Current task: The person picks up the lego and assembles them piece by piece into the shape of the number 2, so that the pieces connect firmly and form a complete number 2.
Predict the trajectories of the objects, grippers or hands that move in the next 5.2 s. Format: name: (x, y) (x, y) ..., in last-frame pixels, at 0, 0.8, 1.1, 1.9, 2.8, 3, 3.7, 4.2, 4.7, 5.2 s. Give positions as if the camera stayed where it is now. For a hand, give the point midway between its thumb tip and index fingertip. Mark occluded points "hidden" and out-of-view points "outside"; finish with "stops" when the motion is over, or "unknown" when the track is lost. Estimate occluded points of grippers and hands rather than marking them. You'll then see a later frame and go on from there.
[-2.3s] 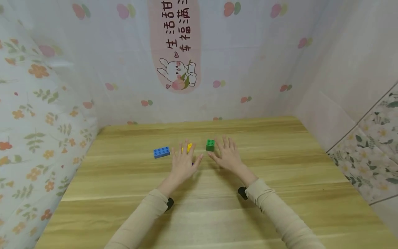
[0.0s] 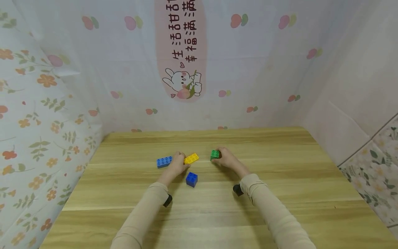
yellow long lego brick: (191, 159) (200, 157) (202, 158) (201, 158) (199, 159) (199, 159) (199, 161) (200, 161) hidden hidden
dark green square lego brick: (215, 155) (225, 153) (227, 151) (212, 148) (199, 150) (198, 150) (198, 152) stops
left hand: (190, 163) (199, 161) (200, 160) (199, 160) (198, 158) (198, 159) (198, 158) (198, 159) (197, 159) (199, 156)
right hand: (215, 156) (225, 154) (226, 152) (211, 150) (198, 152) (198, 152) (198, 154) (199, 155) stops

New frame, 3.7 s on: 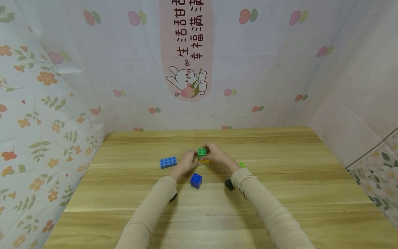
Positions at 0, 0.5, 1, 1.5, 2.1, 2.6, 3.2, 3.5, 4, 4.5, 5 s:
lime green long lego brick: (241, 165) (241, 165) (241, 165) (241, 165) (241, 165) (241, 165) (244, 168) (243, 167) (238, 150) (229, 140) (223, 139)
right hand: (202, 155) (203, 156) (203, 158) (204, 158) (208, 154) (240, 154) (245, 169) (245, 170) (241, 152) (231, 142) (225, 140)

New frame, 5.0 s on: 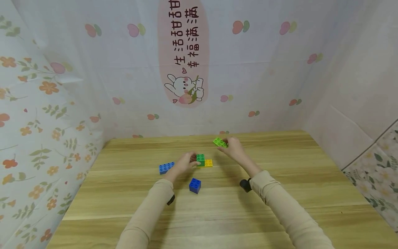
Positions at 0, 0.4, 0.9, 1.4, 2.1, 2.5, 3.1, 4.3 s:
lime green long lego brick: (220, 143) (217, 143) (214, 144) (210, 144) (206, 146) (204, 150) (203, 155) (202, 156)
right hand: (223, 144) (220, 145) (216, 145) (212, 145) (208, 147) (206, 151) (205, 155) (205, 158)

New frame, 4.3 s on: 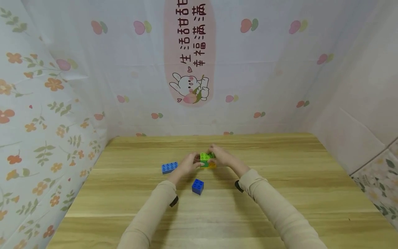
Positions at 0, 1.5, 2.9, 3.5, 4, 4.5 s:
dark blue square lego brick: (198, 186) (198, 186) (200, 184) (210, 175) (217, 169) (225, 162)
right hand: (209, 159) (205, 171) (200, 186) (209, 177) (217, 171) (226, 163)

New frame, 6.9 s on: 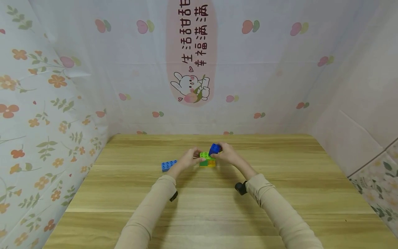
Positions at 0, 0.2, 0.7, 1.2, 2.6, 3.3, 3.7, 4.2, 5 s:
left hand: (206, 156) (206, 156) (206, 156) (206, 156) (206, 157) (206, 156) (205, 155) (203, 156) (172, 163)

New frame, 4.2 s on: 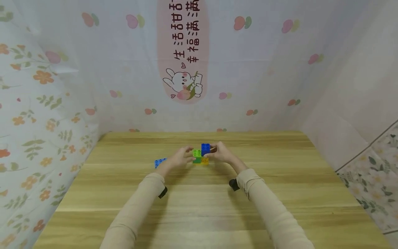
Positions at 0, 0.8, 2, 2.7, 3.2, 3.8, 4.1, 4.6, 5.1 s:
light blue long lego brick: (160, 163) (163, 162) (164, 161) (170, 158) (175, 152) (184, 146) (188, 144) (194, 142) (201, 143)
left hand: (196, 153) (165, 161) (165, 162) (170, 159) (176, 153) (185, 148) (190, 145) (197, 143) (203, 144)

